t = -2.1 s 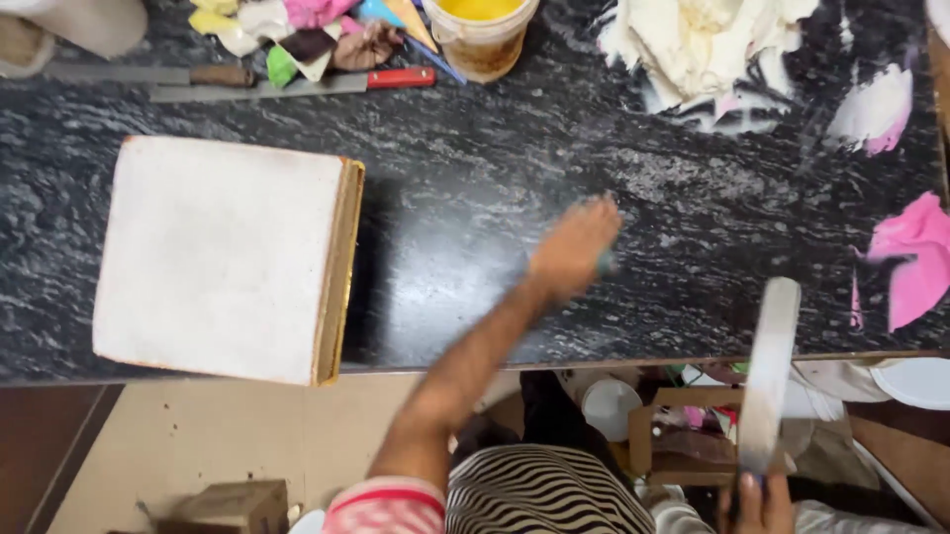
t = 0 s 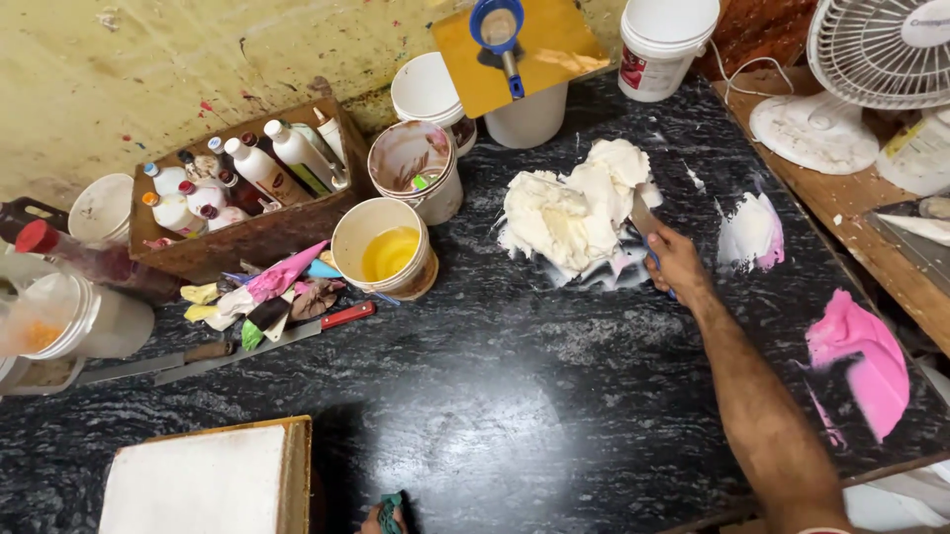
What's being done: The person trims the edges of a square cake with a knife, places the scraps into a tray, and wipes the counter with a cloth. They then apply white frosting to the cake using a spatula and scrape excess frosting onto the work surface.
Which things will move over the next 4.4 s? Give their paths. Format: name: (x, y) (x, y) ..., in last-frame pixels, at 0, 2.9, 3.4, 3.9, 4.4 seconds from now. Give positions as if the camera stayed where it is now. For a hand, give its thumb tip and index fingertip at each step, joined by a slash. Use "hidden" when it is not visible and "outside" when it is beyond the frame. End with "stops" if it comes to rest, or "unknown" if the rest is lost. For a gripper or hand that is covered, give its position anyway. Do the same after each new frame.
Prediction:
blue-handled metal spatula: (644, 223) (714, 257) (674, 458) (533, 479) (621, 440)
small green cloth: (390, 512) hidden (413, 520) hidden hidden
right hand: (648, 237)/(642, 220) (733, 285)/(713, 288) (692, 515)/(689, 474) outside/(565, 507) (649, 493)/(644, 455)

